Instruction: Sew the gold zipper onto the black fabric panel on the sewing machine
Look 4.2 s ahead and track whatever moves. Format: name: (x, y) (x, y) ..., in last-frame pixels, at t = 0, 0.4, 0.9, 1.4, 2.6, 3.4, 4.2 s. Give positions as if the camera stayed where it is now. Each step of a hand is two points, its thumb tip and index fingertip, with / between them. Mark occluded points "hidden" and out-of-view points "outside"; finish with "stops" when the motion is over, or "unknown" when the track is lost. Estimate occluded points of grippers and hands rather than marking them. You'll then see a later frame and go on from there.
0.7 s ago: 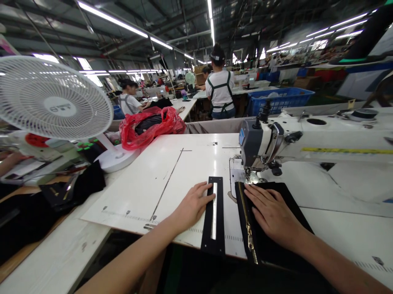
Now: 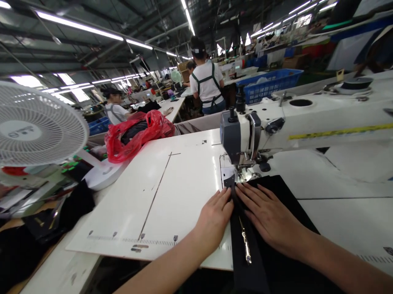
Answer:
black slotted strip: (244, 237) (242, 228) (243, 229) (241, 225) (254, 211) (251, 214) (254, 210)
black fabric panel with gold zipper: (276, 230) (279, 227) (280, 231) (274, 223) (282, 207) (286, 210) (285, 209)
left hand: (231, 209)/(236, 201) (229, 208)/(237, 197) (227, 208)/(237, 201) (230, 205)/(237, 195) (242, 189)/(246, 182) (238, 194)/(245, 184) (240, 191)/(247, 182)
right hand: (247, 209)/(234, 191) (243, 212)/(232, 192) (245, 212)/(236, 192) (250, 212)/(234, 194) (260, 199)/(245, 182) stops

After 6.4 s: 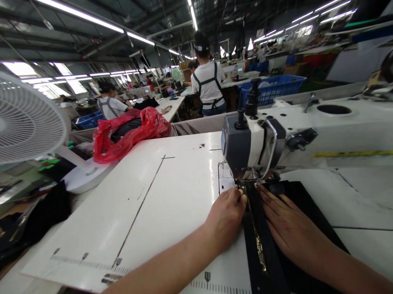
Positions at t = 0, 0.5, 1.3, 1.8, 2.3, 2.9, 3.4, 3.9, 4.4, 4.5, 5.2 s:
black slotted strip: (258, 237) (257, 222) (256, 216) (252, 202) (250, 197) (252, 197) (253, 200) (250, 198) stops
black fabric panel with gold zipper: (292, 235) (295, 221) (294, 210) (285, 200) (283, 195) (283, 193) (280, 196) (282, 195) (284, 196) stops
left hand: (247, 207)/(251, 200) (244, 199)/(248, 196) (248, 212)/(251, 210) (244, 200)/(246, 200) (240, 201)/(245, 199) (240, 209)/(243, 205) (244, 207)/(250, 200) (241, 207)/(248, 198) (245, 217)/(249, 211) stops
right hand: (265, 217)/(251, 198) (264, 205)/(248, 187) (270, 223)/(249, 202) (263, 207)/(245, 189) (262, 199)/(249, 190) (257, 194)/(247, 191) (258, 190)/(253, 187) (255, 181)/(258, 184) (262, 222)/(251, 215) (262, 223)/(250, 216) (263, 223)/(253, 219)

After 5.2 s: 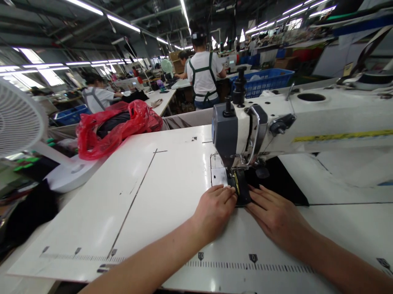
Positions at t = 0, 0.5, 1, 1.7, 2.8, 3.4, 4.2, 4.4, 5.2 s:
black slotted strip: (239, 185) (238, 181) (238, 178) (237, 176) stops
black fabric panel with gold zipper: (271, 180) (270, 176) (267, 173) (268, 169) stops
left hand: (236, 200)/(239, 198) (235, 193)/(237, 194) (234, 187)/(234, 189) (234, 186)/(237, 185) (232, 182)/(234, 184) stops
right hand: (251, 206)/(243, 204) (250, 199)/(240, 197) (251, 191)/(242, 194) (249, 184)/(240, 186) (249, 178)/(245, 178) (242, 182)/(241, 174) stops

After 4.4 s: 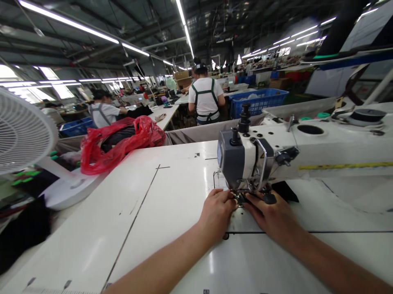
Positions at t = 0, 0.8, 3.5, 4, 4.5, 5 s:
black slotted strip: (239, 194) (238, 195) (271, 207) (278, 196) stops
black fabric panel with gold zipper: (273, 190) (272, 191) (286, 245) (288, 231) stops
left hand: (239, 203)/(240, 205) (237, 203)/(239, 205) (237, 216)/(240, 210) (232, 197)/(234, 200) (236, 207)/(239, 206) (237, 207)/(238, 208)
right hand: (247, 201)/(245, 196) (247, 202)/(243, 194) (281, 191)/(281, 188) (248, 212)/(242, 201) stops

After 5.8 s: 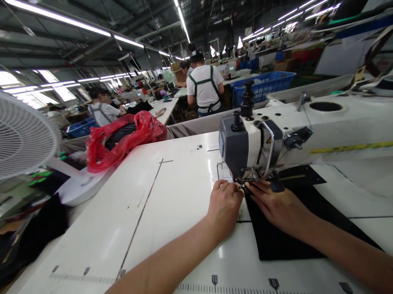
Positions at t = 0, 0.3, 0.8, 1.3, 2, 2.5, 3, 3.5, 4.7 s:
black slotted strip: (285, 178) (284, 178) (286, 178) (260, 233) (293, 207) (283, 208) (261, 235) (259, 236) (262, 238)
black fabric panel with gold zipper: (296, 217) (293, 216) (296, 212) (270, 234) (302, 243) (293, 235) (300, 235) stops
left hand: (242, 194)/(243, 195) (241, 191)/(240, 193) (241, 190)/(241, 192) (243, 224)/(246, 216) (257, 205)/(259, 198) (260, 204)/(258, 204) (250, 234)/(252, 236) (244, 213)/(246, 213) (243, 210)/(249, 200)

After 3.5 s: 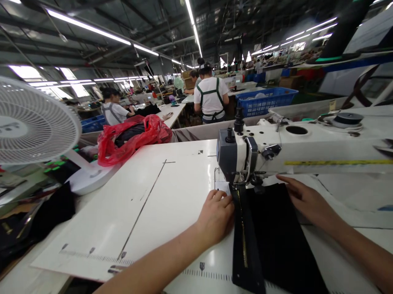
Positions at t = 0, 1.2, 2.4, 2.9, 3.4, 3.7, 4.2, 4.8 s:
black slotted strip: (245, 234) (247, 235) (252, 230) (249, 226) (246, 218) (244, 212) (242, 206) (243, 208)
black fabric panel with gold zipper: (276, 237) (276, 235) (277, 225) (275, 222) (272, 214) (269, 209) (268, 203) (273, 211)
left hand: (233, 213)/(235, 213) (232, 210)/(239, 202) (238, 215)/(243, 208) (238, 215)/(242, 209) (237, 210)/(241, 205) (237, 204)/(239, 201) (235, 204)/(238, 201) (238, 217)/(243, 209)
right hand: (283, 191)/(275, 178) (246, 212)/(240, 197) (251, 214)/(247, 208) (248, 217)/(242, 201) (246, 208)/(241, 193) (244, 202)/(239, 190) (244, 198)/(239, 190) (251, 239)/(241, 220)

